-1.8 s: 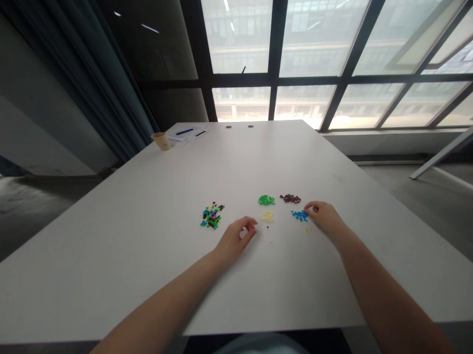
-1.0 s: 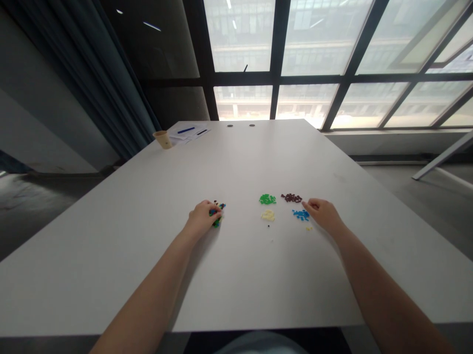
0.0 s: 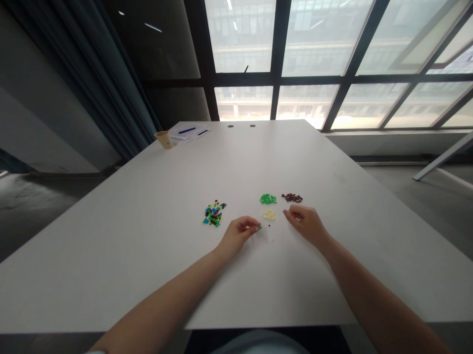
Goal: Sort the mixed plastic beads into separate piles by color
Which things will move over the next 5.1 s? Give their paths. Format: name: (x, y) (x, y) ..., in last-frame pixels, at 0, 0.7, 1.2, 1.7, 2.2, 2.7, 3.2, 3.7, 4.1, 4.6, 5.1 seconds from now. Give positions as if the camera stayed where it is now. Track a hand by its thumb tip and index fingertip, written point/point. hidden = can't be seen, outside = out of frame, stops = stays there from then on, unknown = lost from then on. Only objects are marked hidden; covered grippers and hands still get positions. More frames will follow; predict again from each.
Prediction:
green plastic bead: (260, 227) (262, 232) (263, 232) (278, 196) (271, 193) hidden hidden hidden hidden hidden hidden
blue plastic bead: hidden hidden hidden hidden hidden hidden hidden hidden hidden (237, 206) (263, 229)
left hand: (260, 228)/(259, 227) (261, 231)/(261, 232) (262, 231)/(260, 231) (250, 218)/(248, 217) (253, 222)/(252, 222) (213, 197)/(217, 195) (221, 206)/(223, 205) (221, 207)/(225, 203) (226, 207)/(227, 207) (235, 208)/(239, 208) (260, 231)/(256, 219)
right hand: (286, 212)/(297, 223) (268, 235)/(265, 230) (267, 234)/(265, 234) (279, 198)/(278, 198) (274, 193)/(272, 193) (280, 190)/(275, 190) (274, 193)/(272, 196) (281, 194)/(277, 197) (290, 206)/(286, 206) (300, 199)/(296, 200) (269, 232)/(264, 231)

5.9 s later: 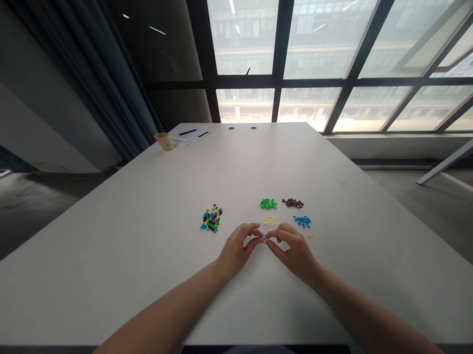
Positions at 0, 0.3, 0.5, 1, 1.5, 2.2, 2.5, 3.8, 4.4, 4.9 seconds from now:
blue plastic bead: (264, 239) (291, 219) (314, 222) (314, 220) hidden hidden hidden hidden hidden hidden
left hand: (260, 240)/(259, 227) (258, 238)/(257, 223) (257, 235)/(254, 221) (245, 223)/(244, 212) (222, 211)/(226, 204) (228, 211)/(231, 212) (248, 220)/(248, 219) (259, 237)/(256, 230) (263, 244)/(263, 234) (265, 243)/(263, 235)
right hand: (268, 241)/(265, 241) (295, 222)/(293, 224) (314, 221)/(315, 224) (314, 221)/(315, 223) (310, 217)/(313, 223) (308, 217)/(310, 223) (304, 218)/(308, 226) (299, 220)/(302, 228) (267, 246)/(262, 242) (267, 241)/(265, 244)

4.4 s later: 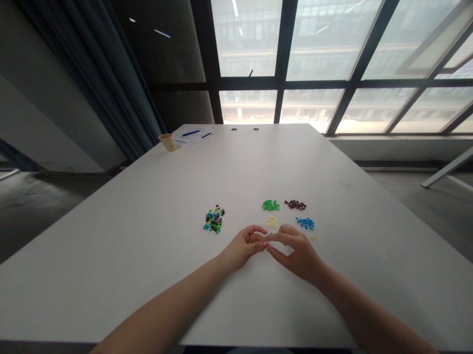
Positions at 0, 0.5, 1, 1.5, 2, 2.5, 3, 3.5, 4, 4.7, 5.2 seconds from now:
cream plastic bead: (265, 242) (265, 241) (262, 242) (264, 244) (280, 223) hidden hidden hidden hidden hidden hidden
cream plastic bead: hidden hidden hidden hidden hidden hidden hidden hidden (265, 228) (265, 237) (282, 221)
left hand: (266, 245)/(266, 235) (268, 245)/(266, 236) (267, 247)/(263, 235) (270, 253)/(264, 241) (270, 252)/(265, 240) (254, 231)/(256, 227) (228, 213)/(232, 211) (255, 220)/(256, 220) (263, 228)/(263, 228) (266, 236)/(270, 236) (227, 217)/(232, 218)
right hand: (270, 248)/(265, 243) (271, 243)/(268, 245) (270, 244)/(263, 245) (269, 246)/(266, 250) (283, 225)/(282, 229) (288, 227)/(283, 227) (286, 228)/(280, 228) (291, 220)/(284, 219) (283, 223)/(275, 222) (270, 239)/(264, 237) (286, 220)/(282, 221)

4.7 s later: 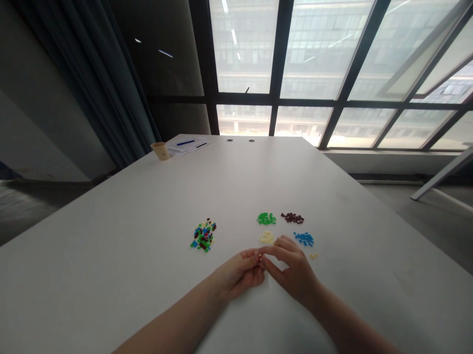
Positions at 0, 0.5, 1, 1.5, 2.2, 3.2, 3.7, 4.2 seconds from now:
cream plastic bead: (260, 256) (279, 236) hidden hidden hidden hidden hidden hidden
cream plastic bead: hidden hidden hidden (259, 248) (258, 246) (282, 237) (278, 239) hidden
left hand: (261, 255)/(265, 255) (218, 232)/(223, 233) (213, 238)/(215, 242) (257, 247)/(253, 245) (259, 248)/(255, 248) (219, 233)/(221, 231) (207, 247)/(210, 248) (227, 233)/(230, 231)
right hand: (265, 258)/(259, 257) (283, 235)/(279, 236) (282, 234)/(276, 234) (276, 239)/(271, 236) (269, 254)/(266, 250) (285, 235)/(283, 237) (280, 237)/(278, 239) (282, 234)/(279, 236)

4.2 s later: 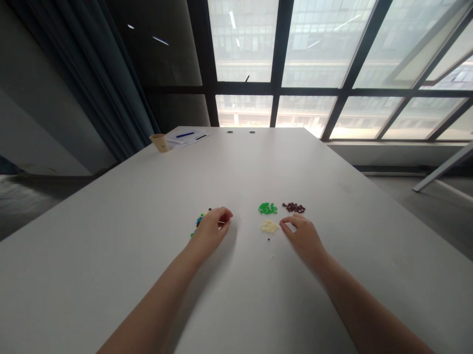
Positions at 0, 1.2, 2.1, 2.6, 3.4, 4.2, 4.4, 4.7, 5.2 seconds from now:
green plastic bead: hidden (258, 234) (256, 207) stops
blue plastic bead: hidden hidden hidden hidden (254, 230) (286, 217) (302, 215) (300, 219) hidden
left hand: (228, 222)/(232, 220) (253, 233)/(250, 214) (218, 234)/(222, 235) (229, 228)/(235, 228) (250, 237)/(257, 223) (256, 232)/(249, 217) (254, 231)/(248, 216) (254, 230)/(248, 215) (200, 202)/(204, 195)
right hand: (283, 223)/(280, 225) (264, 233)/(258, 231) (262, 199)/(259, 200) (288, 212)/(286, 214) (275, 226)/(269, 225) (289, 219)/(285, 220) (305, 217)/(302, 216) (304, 219)/(300, 218) (310, 221)/(301, 221)

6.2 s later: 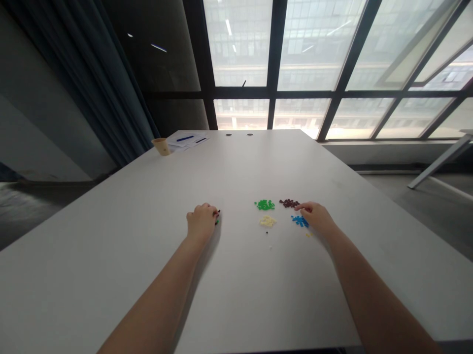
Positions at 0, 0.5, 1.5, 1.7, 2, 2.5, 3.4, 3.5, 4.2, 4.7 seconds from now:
brown plastic bead: hidden (243, 212) (259, 230) (261, 228) (302, 203) (306, 203) hidden hidden hidden hidden
left hand: (216, 213)/(218, 216) (240, 214)/(244, 214) (257, 229)/(255, 219) (258, 228)/(255, 217) (256, 226)/(254, 215) (246, 218)/(248, 211) (219, 217)/(221, 219) (224, 216)/(226, 217) (251, 228)/(253, 220) (255, 232)/(256, 222)
right hand: (304, 212)/(296, 211) (300, 211)/(291, 211) (263, 231)/(257, 230) (266, 227)/(261, 226) (303, 205)/(300, 204) (307, 202)/(306, 203) (303, 201)/(303, 206) (301, 202)/(300, 206) (268, 226)/(266, 230) (263, 233)/(254, 229)

